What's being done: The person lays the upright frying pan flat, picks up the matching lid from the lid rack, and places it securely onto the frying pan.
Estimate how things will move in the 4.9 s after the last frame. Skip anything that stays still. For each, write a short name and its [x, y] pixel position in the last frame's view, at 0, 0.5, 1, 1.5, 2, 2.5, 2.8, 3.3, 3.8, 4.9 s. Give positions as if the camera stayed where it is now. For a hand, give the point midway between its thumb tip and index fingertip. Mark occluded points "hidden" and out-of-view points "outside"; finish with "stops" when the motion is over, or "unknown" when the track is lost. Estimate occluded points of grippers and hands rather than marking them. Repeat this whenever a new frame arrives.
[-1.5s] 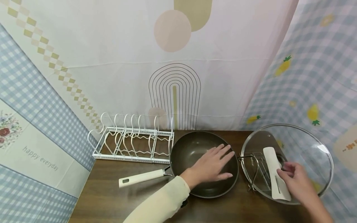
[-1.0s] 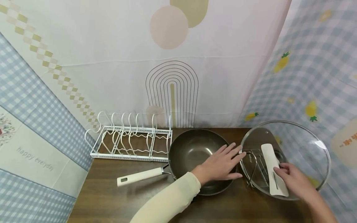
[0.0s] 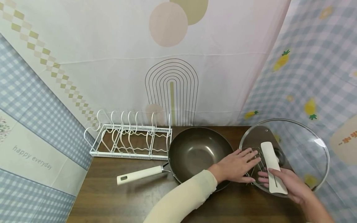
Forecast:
glass pan lid with cream handle: [284, 158] [284, 158] [284, 158] [283, 159] [283, 159] [284, 158] [284, 157] [288, 154] [295, 152] [304, 139]
right hand: [265, 167] [266, 169] [266, 169] [266, 169] [267, 169] [267, 168] [267, 167] [271, 166] [276, 166] [284, 155]

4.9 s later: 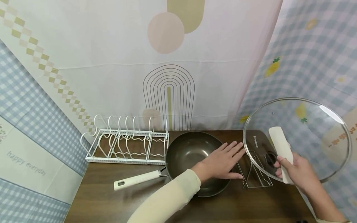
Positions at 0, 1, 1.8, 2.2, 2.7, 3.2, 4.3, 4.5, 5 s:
glass pan lid with cream handle: [297, 141] [295, 134] [271, 135] [258, 138] [249, 140] [240, 143] [221, 152] [219, 154] [211, 158]
left hand: [245, 163] [225, 152] [204, 150] [195, 154] [189, 159] [184, 161] [162, 165] [159, 166] [156, 171]
right hand: [279, 158] [277, 151] [261, 153] [252, 155] [245, 156] [237, 159] [223, 166] [221, 167] [215, 168]

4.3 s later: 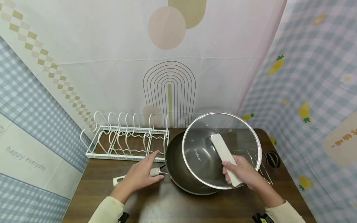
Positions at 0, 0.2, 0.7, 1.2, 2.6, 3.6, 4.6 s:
glass pan lid with cream handle: [222, 151] [220, 152] [212, 156] [206, 159] [200, 161] stops
left hand: [162, 162] [159, 164] [156, 168] [155, 173] stops
right hand: [224, 164] [222, 165] [216, 166] [211, 167] [206, 168] stops

